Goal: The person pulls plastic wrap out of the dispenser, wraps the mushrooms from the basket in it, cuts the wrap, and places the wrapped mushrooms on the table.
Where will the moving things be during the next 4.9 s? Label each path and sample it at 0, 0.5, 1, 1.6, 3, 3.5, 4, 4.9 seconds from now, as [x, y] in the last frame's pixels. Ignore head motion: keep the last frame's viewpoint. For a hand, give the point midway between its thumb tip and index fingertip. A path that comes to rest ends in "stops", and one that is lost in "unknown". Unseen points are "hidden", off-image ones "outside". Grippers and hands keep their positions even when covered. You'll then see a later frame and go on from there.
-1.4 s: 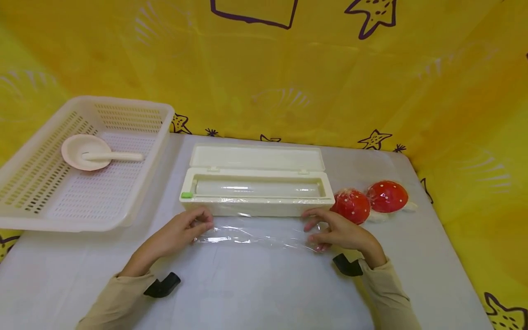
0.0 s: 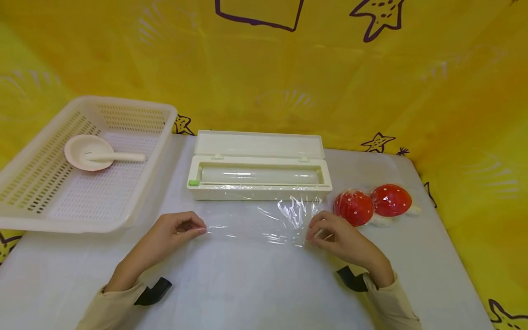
sheet of clear plastic wrap: [257, 223] [258, 238] [259, 246] [252, 245] stops
left hand: [201, 235] [199, 274] [199, 289] [175, 272] [105, 186] [87, 173] [84, 150] [76, 142]
right hand: [308, 244] [311, 277] [313, 280] [313, 276] [315, 272] stops

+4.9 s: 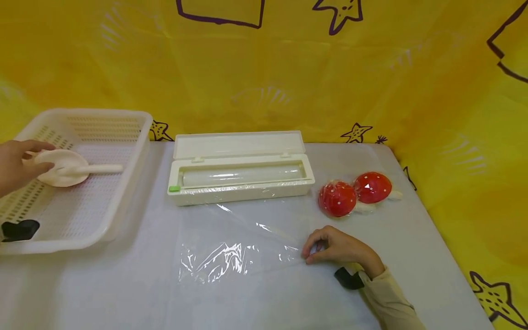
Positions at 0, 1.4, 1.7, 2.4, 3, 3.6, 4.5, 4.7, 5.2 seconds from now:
red and white toy mushroom: [70, 169] hidden [59, 165] [63, 151] [83, 151] [144, 180] [214, 215] [222, 218] [230, 223]

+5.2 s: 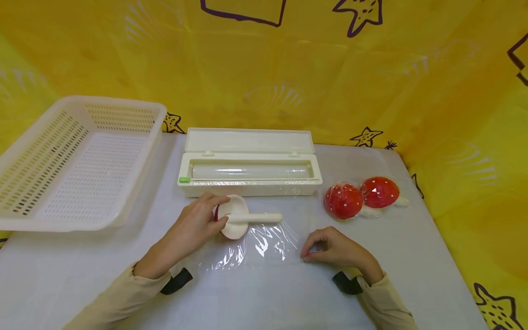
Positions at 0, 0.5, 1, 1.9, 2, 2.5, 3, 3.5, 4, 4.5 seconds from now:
red and white toy mushroom: [238, 217] [236, 219] [236, 219] [236, 219] [236, 219] [235, 213] [234, 207] stops
sheet of clear plastic wrap: [250, 238] [250, 236] [250, 236] [250, 232] [250, 231] [246, 220] [245, 208] [249, 201] stops
left hand: [223, 210] [222, 214] [203, 240] [187, 262] [185, 259] [182, 232] [187, 200] [200, 182] stops
right hand: [301, 261] [302, 260] [302, 260] [302, 262] [301, 262] [296, 250] [288, 215] [281, 193] [280, 196] [260, 208]

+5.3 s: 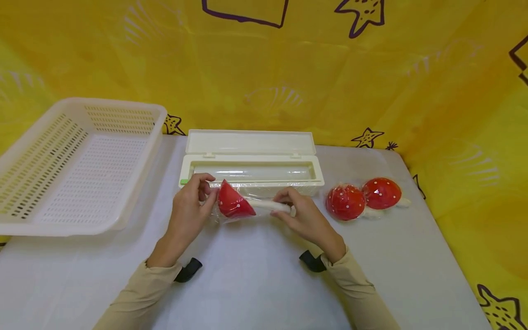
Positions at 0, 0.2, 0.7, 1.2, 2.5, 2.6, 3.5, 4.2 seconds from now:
red and white toy mushroom: [239, 202] [241, 199] [243, 199] [243, 194] [245, 187] [244, 184] [241, 161] [241, 158]
sheet of clear plastic wrap: [252, 200] [253, 199] [255, 199] [257, 197] [259, 191] [259, 188] [257, 165] [257, 162]
left hand: [209, 186] [210, 184] [232, 196] [231, 198] [236, 192] [236, 187] [230, 164] [229, 162]
right hand: [270, 211] [271, 210] [272, 210] [271, 211] [275, 202] [275, 198] [276, 171] [276, 170]

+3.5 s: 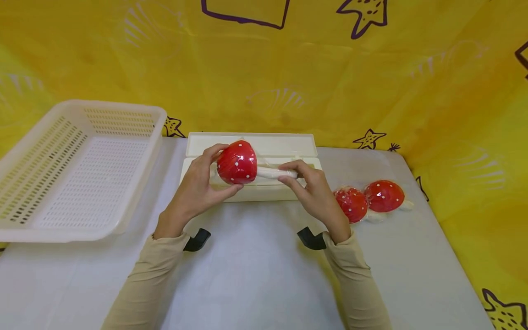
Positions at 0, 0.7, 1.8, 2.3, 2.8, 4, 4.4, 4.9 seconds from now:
red and white toy mushroom: [242, 164] [241, 161] [242, 159] [243, 164] [246, 192] [246, 213] stops
sheet of clear plastic wrap: [258, 168] [255, 167] [256, 164] [260, 168] [262, 194] [257, 208] [255, 207] [252, 207]
left hand: [231, 168] [230, 165] [229, 165] [230, 170] [237, 195] [228, 210] [227, 211] [220, 214]
right hand: [277, 174] [278, 173] [283, 173] [288, 178] [281, 205] [272, 221] [264, 215] [252, 211]

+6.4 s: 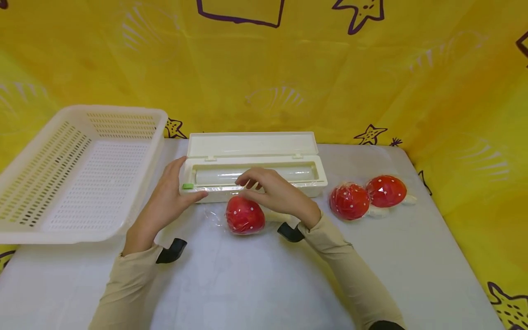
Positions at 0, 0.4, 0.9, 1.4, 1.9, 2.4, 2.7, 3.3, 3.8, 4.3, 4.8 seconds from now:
right hand: [235, 191] [209, 185] [184, 187] [182, 187] [191, 187] [197, 187] [220, 186] [249, 185] [271, 185] [298, 183] [321, 184]

